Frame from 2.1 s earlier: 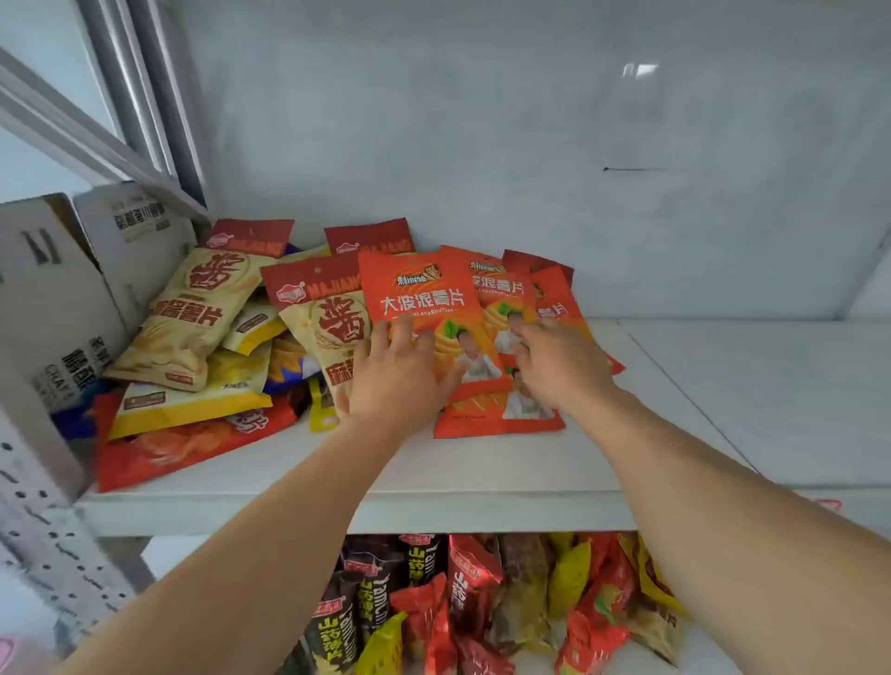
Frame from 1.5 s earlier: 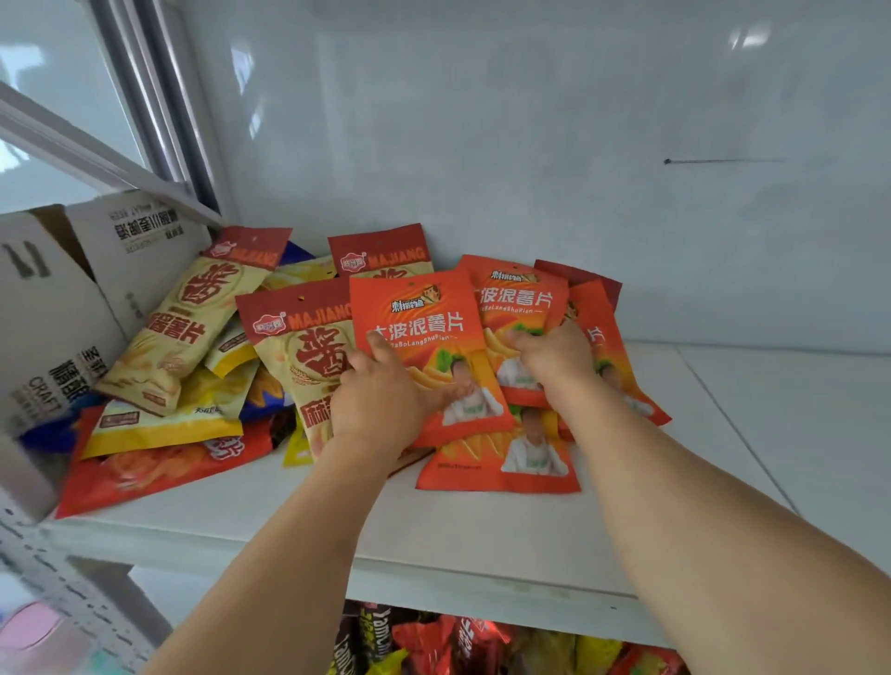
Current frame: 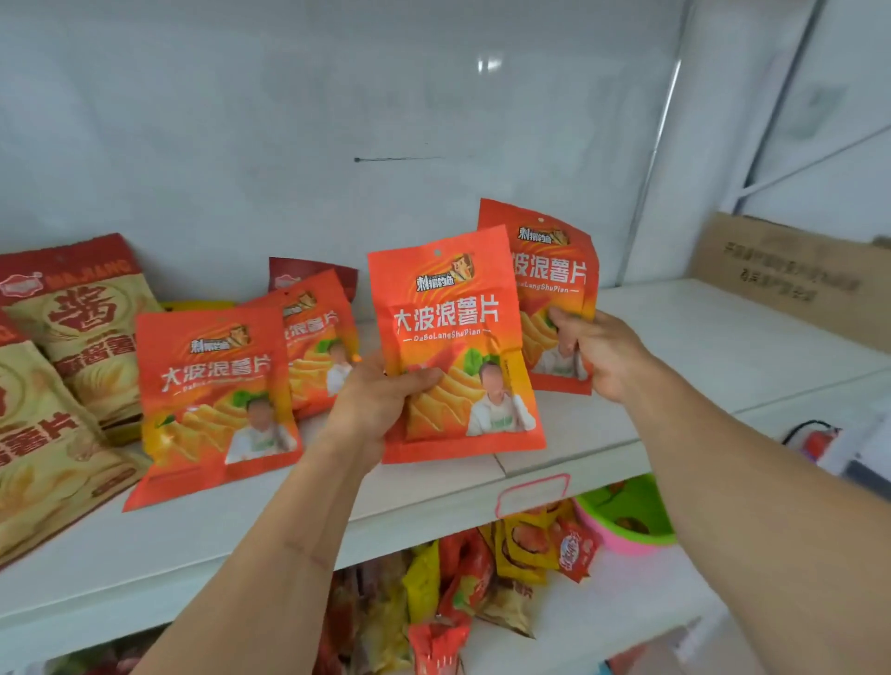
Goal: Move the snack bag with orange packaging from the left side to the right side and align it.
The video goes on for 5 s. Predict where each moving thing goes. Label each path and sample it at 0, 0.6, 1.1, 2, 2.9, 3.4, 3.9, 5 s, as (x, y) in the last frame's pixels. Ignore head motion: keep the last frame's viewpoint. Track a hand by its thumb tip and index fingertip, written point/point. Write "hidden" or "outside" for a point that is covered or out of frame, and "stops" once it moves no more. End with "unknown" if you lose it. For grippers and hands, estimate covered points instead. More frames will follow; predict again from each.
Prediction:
orange chip bag: (452, 348) (743, 277) (783, 254) (793, 257) (811, 281) stops
orange chip bag: (546, 292) (719, 272) (733, 270) hidden hidden hidden hidden hidden
orange chip bag: (216, 401) (216, 401) (216, 401) (216, 401) (216, 401) (216, 401) (221, 395) (621, 375)
orange chip bag: (317, 341) (317, 341) (317, 341) (317, 341) (317, 341) (317, 341) (310, 342) (666, 319)
left hand: (441, 381)/(434, 357) (646, 319)/(628, 309) (681, 294)/(665, 290) (702, 287)/(687, 294) (529, 349)/(507, 355) (360, 381)/(334, 379) (243, 388)/(138, 428) (625, 394)/(606, 388)
right hand: (543, 319)/(543, 328) (715, 297)/(721, 300) (727, 264)/(735, 285) (691, 268)/(689, 279) (557, 325)/(544, 331) (394, 339)/(393, 344) (301, 341)/(322, 341) (687, 330)/(704, 337)

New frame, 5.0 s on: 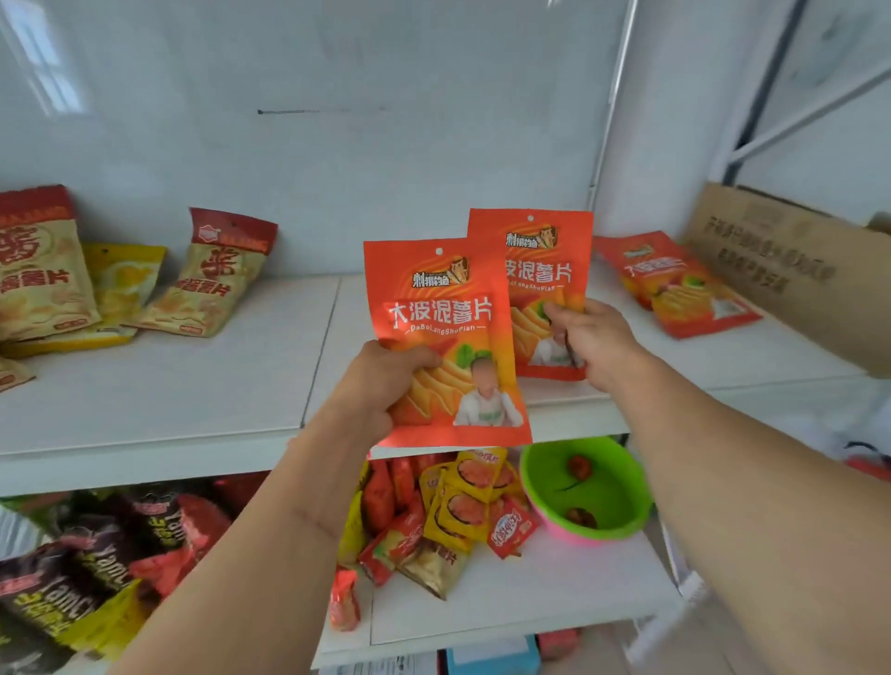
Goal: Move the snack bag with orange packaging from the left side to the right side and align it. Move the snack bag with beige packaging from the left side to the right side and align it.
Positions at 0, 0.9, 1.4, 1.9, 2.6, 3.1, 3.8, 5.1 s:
orange chip bag: (445, 344) (685, 311) (692, 297) (680, 290) (684, 283) stops
orange chip bag: (536, 292) (701, 286) (692, 258) (682, 244) (676, 223) stops
beige chip bag with red top: (35, 267) (35, 267) (35, 267) (35, 267) (35, 267) (35, 267) (35, 267) (80, 266)
left hand: (444, 364)/(437, 357) (696, 321)/(668, 318) (709, 301)/(660, 299) (693, 288)/(656, 290) (625, 316)/(602, 310) (425, 349)/(414, 350) (141, 342)/(132, 341) (108, 294)/(16, 276)
right hand: (546, 305)/(554, 314) (730, 284)/(735, 292) (737, 251)/(708, 275) (702, 265)/(695, 277) (671, 299)/(666, 303) (489, 339)/(476, 338) (209, 320)/(221, 315) (203, 292)/(220, 285)

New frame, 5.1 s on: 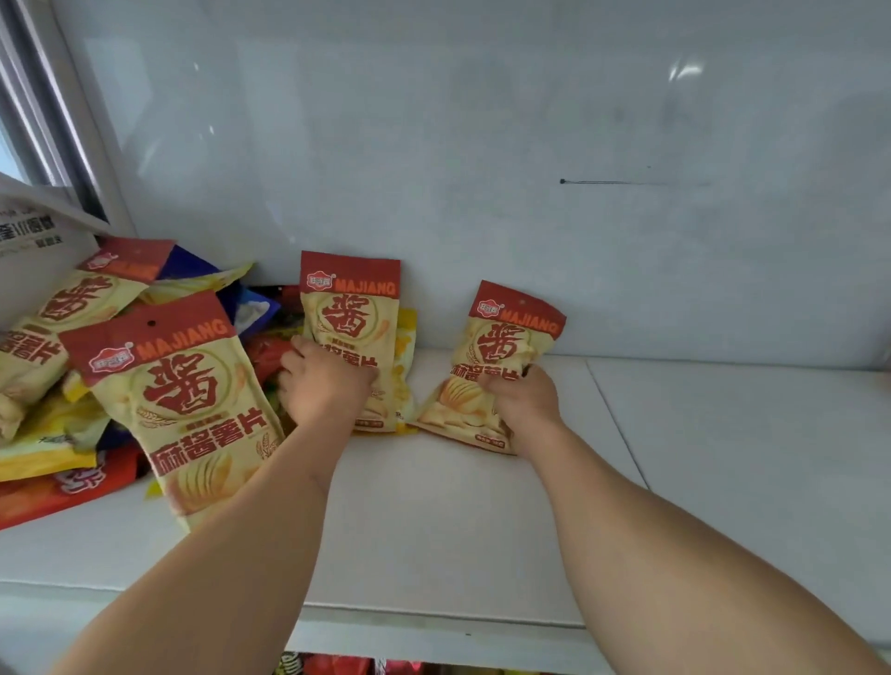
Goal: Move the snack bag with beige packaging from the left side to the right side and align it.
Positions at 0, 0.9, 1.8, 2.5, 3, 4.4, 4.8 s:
beige chip bag with red top: (351, 334) (476, 385) (845, 412) outside outside outside outside
beige chip bag with red top: (493, 367) (584, 380) (889, 389) (860, 370) (861, 319) stops
left hand: (375, 368)/(291, 340) (476, 387)/(464, 363) (860, 429)/(840, 420) outside/(884, 412) outside/(874, 399) (510, 515)/(483, 512) (282, 484)/(274, 485)
right hand: (475, 377)/(489, 369) (582, 387)/(581, 386) outside outside outside (568, 465)/(547, 457) (346, 441)/(347, 426)

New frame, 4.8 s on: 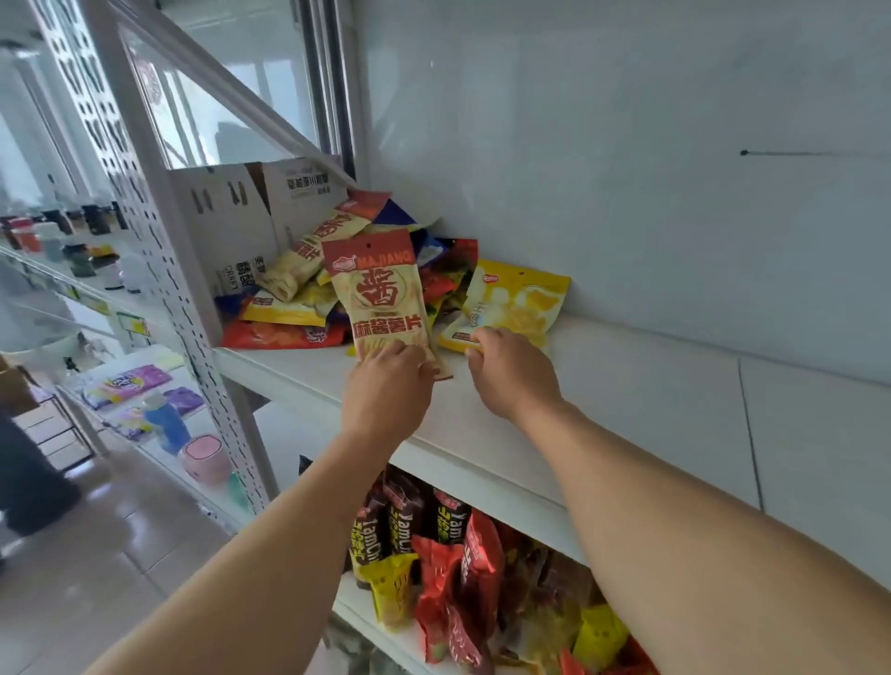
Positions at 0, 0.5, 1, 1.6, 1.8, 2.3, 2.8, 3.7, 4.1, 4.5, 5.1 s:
beige chip bag with red top: (383, 299) (381, 314) (360, 300) (384, 299) (429, 306) (632, 393) outside outside outside outside outside
beige chip bag with red top: (313, 250) (313, 250) (322, 237) (334, 255) (356, 272) (515, 388) (869, 523) outside outside outside outside
left hand: (423, 360)/(418, 364) (357, 260)/(358, 256) (312, 243)/(304, 247) (336, 242)/(328, 249) (356, 257)/(359, 255) (507, 378)/(512, 368) (879, 509)/(836, 478) outside outside outside outside
right hand: (471, 347)/(475, 341) (378, 304)/(416, 296) (359, 288)/(417, 289) (403, 297)/(414, 299) (443, 295)/(465, 304) (648, 371)/(657, 382) outside outside outside outside outside

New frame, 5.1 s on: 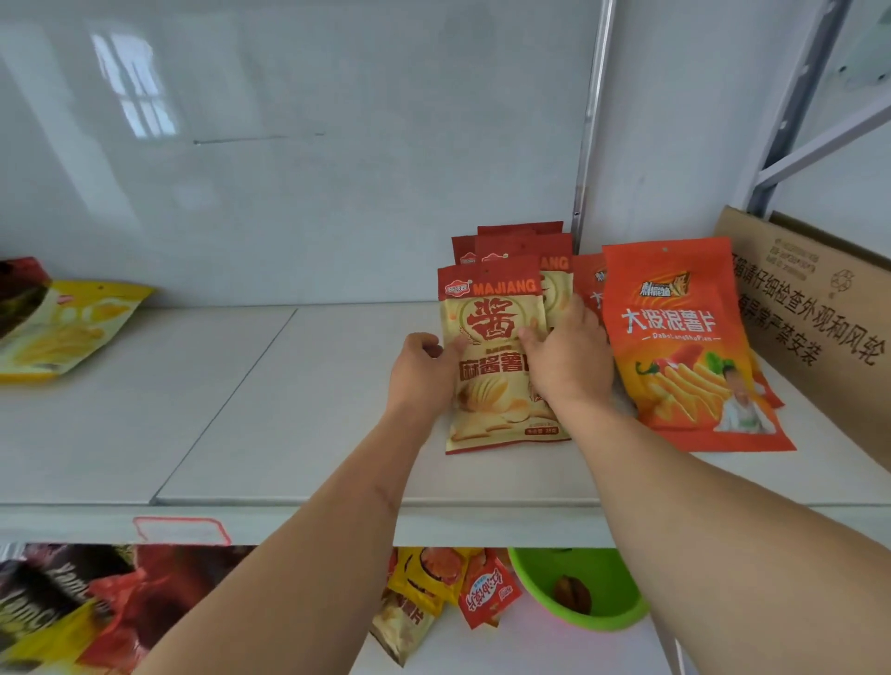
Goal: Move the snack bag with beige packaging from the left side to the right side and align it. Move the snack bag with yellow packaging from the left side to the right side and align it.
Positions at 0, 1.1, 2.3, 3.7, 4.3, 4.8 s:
yellow snack bag: outside outside outside outside outside (3, 269)
left hand: (458, 331)/(436, 338) outside outside outside outside outside
right hand: (524, 325)/(573, 296) (52, 378)/(60, 381) outside outside outside outside/(8, 277)

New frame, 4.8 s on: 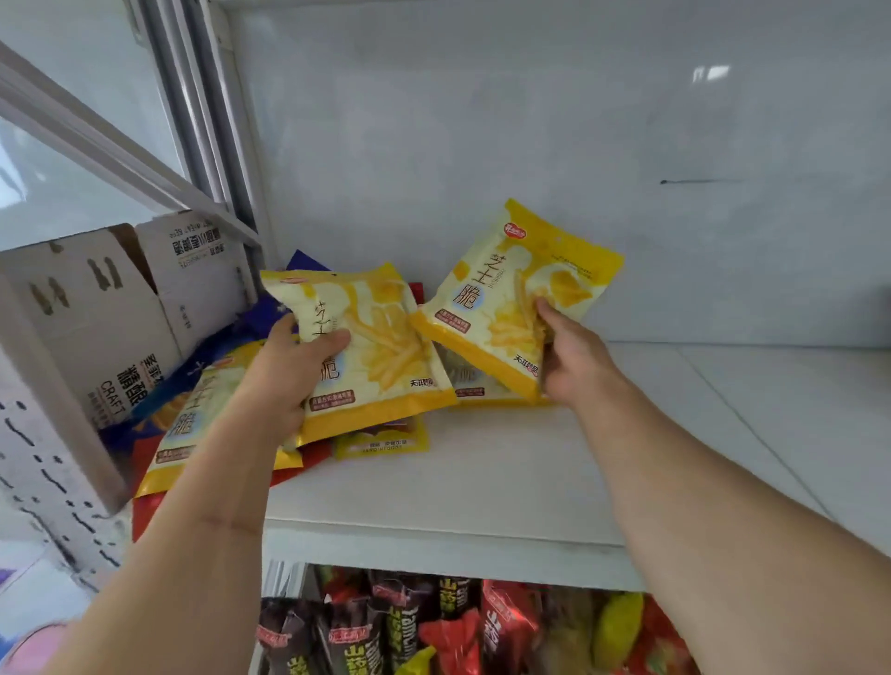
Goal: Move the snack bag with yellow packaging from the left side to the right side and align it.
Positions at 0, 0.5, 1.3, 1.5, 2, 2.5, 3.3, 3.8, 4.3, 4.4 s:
yellow snack bag: (518, 296) (771, 372) (867, 360) (840, 358) (806, 357) (795, 317) stops
yellow snack bag: (362, 351) (568, 436) (792, 391) (786, 388) (805, 391) (845, 399) (830, 386) stops
left hand: (352, 330)/(325, 314) (561, 414)/(555, 407) (786, 364)/(763, 374) (787, 360)/(754, 372) (808, 360)/(775, 378) (842, 367)/(805, 372) (808, 351)/(756, 349) (652, 397)/(632, 402) (512, 381)/(494, 382) (504, 367)/(487, 366)
right hand: (525, 301)/(520, 304) (805, 369)/(786, 370) outside (858, 352)/(853, 345) (854, 325)/(856, 334) outside/(880, 355) (851, 350)/(851, 341) (692, 376)/(682, 376) (540, 358)/(544, 357) (528, 347)/(542, 348)

